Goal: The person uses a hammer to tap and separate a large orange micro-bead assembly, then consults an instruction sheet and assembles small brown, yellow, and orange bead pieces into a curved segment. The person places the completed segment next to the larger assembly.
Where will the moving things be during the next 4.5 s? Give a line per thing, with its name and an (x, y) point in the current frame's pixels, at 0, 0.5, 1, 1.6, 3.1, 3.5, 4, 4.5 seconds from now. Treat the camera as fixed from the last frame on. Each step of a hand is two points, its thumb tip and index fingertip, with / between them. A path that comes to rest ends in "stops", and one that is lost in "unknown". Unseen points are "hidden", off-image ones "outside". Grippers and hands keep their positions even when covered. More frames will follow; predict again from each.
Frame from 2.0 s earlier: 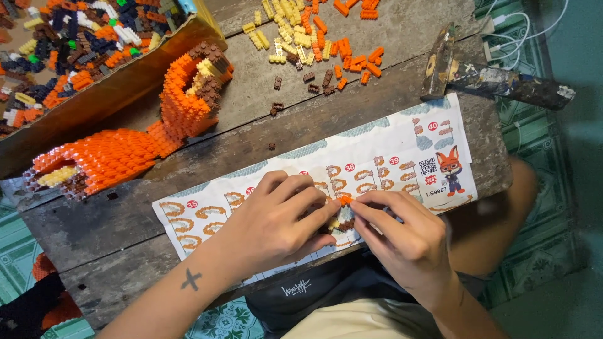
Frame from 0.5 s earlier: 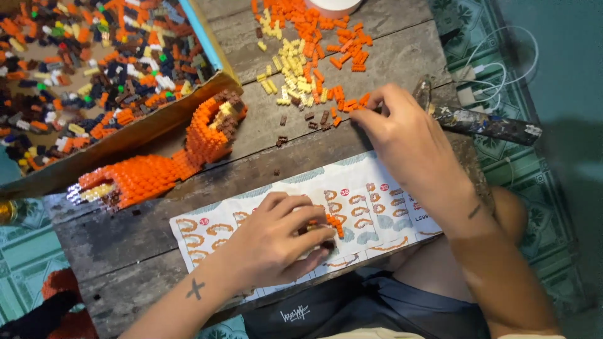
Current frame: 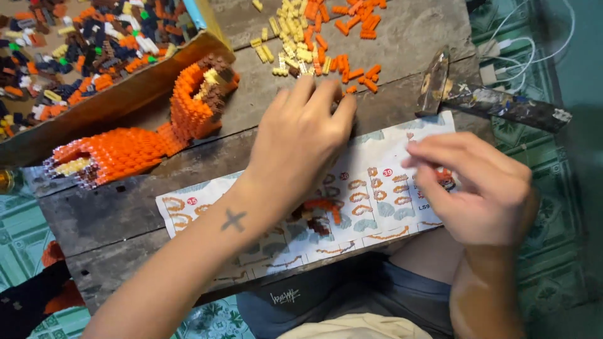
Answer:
small orange brick: (390, 134) (419, 182) (370, 190) (345, 187) (344, 185) (300, 143) (281, 126) (291, 134)
small orange brick: hidden hidden (331, 179) (334, 189) (335, 190) (294, 146) (277, 131) (287, 139)
left hand: (336, 113)/(339, 101) (345, 110)/(352, 93) (331, 193)/(334, 179) (333, 200)/(337, 182) (334, 199)/(339, 187) (304, 153)/(303, 136) (285, 144)/(285, 116) (294, 143)/(298, 124)
right hand: (417, 168)/(414, 145) (425, 194)/(430, 177) (376, 202)/(377, 187) (354, 199)/(354, 184) (348, 192)/(349, 180) (352, 143)/(357, 123) (376, 134)/(367, 122) (563, 121)/(575, 120)

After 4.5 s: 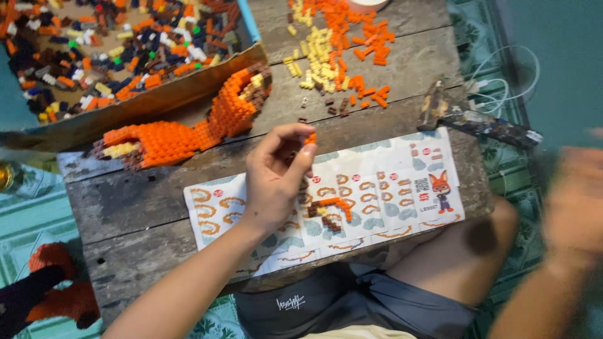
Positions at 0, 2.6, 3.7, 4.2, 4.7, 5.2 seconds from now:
small orange brick: (312, 138) (333, 159) (380, 201) (345, 228) (343, 228) (340, 225)
small orange brick: (308, 142) (330, 162) (379, 204) (342, 230) (339, 230) (337, 227)
left hand: (315, 146)/(318, 131) (332, 175)/(334, 154) (321, 228)/(319, 222) (325, 231)/(320, 224) stops
right hand: (529, 139)/(538, 138) (515, 136)/(522, 97) (381, 213)/(383, 203) (348, 239)/(349, 230) (345, 237)/(346, 231) (344, 243)/(340, 229)

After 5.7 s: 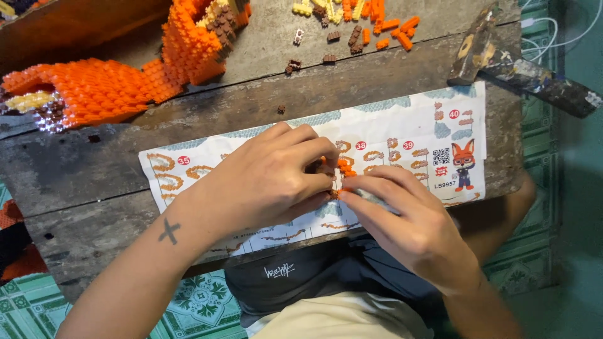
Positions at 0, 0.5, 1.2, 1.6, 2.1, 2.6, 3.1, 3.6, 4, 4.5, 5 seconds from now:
small curved orange, brown and yellow brick segment: (339, 176) (344, 173) (342, 173) (341, 173) (341, 173) (340, 175) (341, 176) (344, 176) (334, 178) (328, 182) (350, 179)
left hand: (322, 196)/(322, 188) (345, 201)/(343, 189) (337, 201)/(341, 190) (342, 197)/(340, 189) (342, 198)/(338, 189) (335, 199)/(335, 191) (340, 196)/(332, 191) (338, 197)/(334, 192) (328, 181)/(320, 176) (85, 109)/(71, 86) (83, 144)/outside
right hand: (355, 213)/(346, 194) (355, 200)/(355, 184) (356, 199)/(355, 183) (355, 200)/(354, 183) (355, 201)/(353, 185) (354, 200)/(353, 184) (354, 203)/(354, 189) (355, 205)/(356, 191) (356, 202)/(356, 185) (340, 205)/(345, 169) (365, 206)/(368, 175)

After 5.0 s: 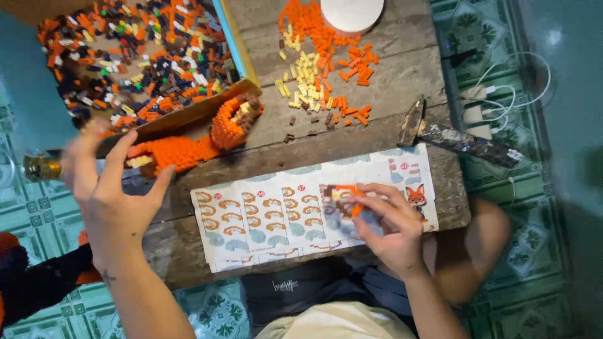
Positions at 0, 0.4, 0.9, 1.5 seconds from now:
large orange micro-brick assembly: (205, 147) (210, 148) (213, 142) (344, 160)
small curved orange, brown and yellow brick segment: (341, 201) (363, 191) (376, 186) (419, 209)
left hand: (168, 169)/(138, 135) (180, 176)/(149, 142) (185, 173)/(148, 135) (282, 170)/(295, 128)
right hand: (354, 223)/(354, 197) (370, 217)/(375, 191) (379, 210)/(388, 185) (428, 233)/(432, 213)

